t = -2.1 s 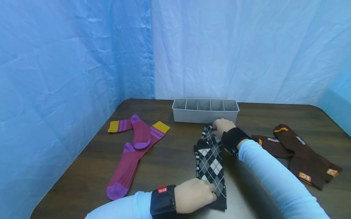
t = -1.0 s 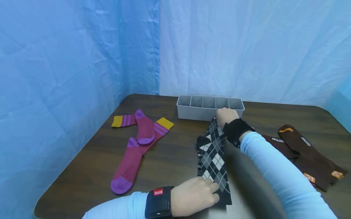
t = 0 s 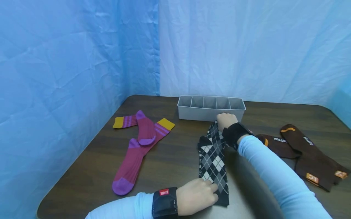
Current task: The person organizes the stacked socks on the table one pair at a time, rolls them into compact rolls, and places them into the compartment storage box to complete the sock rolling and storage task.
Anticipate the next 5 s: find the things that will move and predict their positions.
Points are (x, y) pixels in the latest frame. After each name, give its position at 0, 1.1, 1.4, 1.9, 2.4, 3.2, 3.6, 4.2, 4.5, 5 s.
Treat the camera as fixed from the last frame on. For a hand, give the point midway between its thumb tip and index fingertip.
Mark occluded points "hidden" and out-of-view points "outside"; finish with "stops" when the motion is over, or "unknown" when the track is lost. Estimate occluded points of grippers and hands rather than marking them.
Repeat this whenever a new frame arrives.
left hand: (210, 200) (210, 191) (209, 183) (205, 196) (206, 195) (208, 188) (210, 188) (208, 177) (207, 177) (205, 184)
right hand: (218, 125) (221, 127) (228, 153) (219, 193) (222, 203) (221, 201) (217, 190) (217, 180) (218, 182) (218, 186)

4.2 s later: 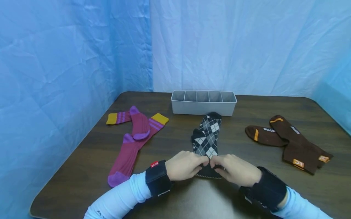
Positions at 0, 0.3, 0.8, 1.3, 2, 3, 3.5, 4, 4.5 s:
left hand: (202, 167) (202, 168) (200, 174) (199, 171) (197, 171) (197, 169) (198, 173) (197, 171) (198, 168)
right hand: (211, 170) (211, 171) (212, 175) (214, 175) (212, 174) (212, 172) (211, 178) (211, 174) (212, 172)

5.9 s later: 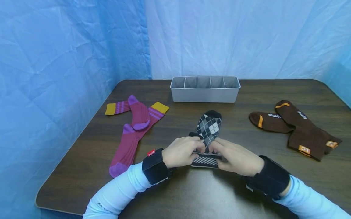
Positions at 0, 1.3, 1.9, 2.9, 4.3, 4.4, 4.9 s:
left hand: (200, 155) (201, 157) (201, 157) (203, 162) (201, 161) (201, 162) (203, 157)
right hand: (212, 157) (212, 160) (212, 161) (211, 165) (210, 158) (210, 158) (210, 162)

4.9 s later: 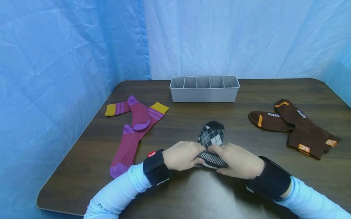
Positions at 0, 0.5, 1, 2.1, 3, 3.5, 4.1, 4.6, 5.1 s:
black and white striped sock: (211, 160) (211, 159) (210, 162) (207, 163) (206, 160) (208, 156) (210, 150) (212, 151) (212, 158)
black and gray argyle sock: (211, 135) (212, 136) (213, 137) (209, 137) (206, 140) (211, 138) (212, 134) (212, 135) (210, 141)
left hand: (203, 157) (203, 156) (203, 158) (204, 163) (198, 157) (200, 148) (202, 148) (203, 148) (203, 156)
right hand: (210, 161) (211, 162) (211, 162) (210, 160) (211, 159) (212, 156) (213, 145) (214, 145) (212, 151)

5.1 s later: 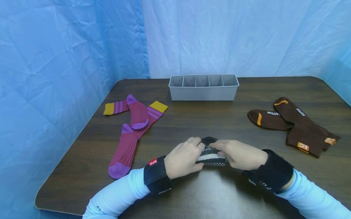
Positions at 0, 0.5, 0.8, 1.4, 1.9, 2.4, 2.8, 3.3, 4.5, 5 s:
black and white striped sock: (211, 157) (211, 157) (211, 160) (206, 158) (211, 153) (212, 151) (208, 150) (203, 143) (201, 142) hidden
left hand: (202, 155) (201, 157) (201, 161) (198, 155) (204, 150) (204, 150) (202, 151) (202, 145) (200, 140) unknown
right hand: (212, 151) (212, 159) (213, 162) (209, 157) (208, 153) (206, 150) (206, 150) (204, 145) (203, 144) unknown

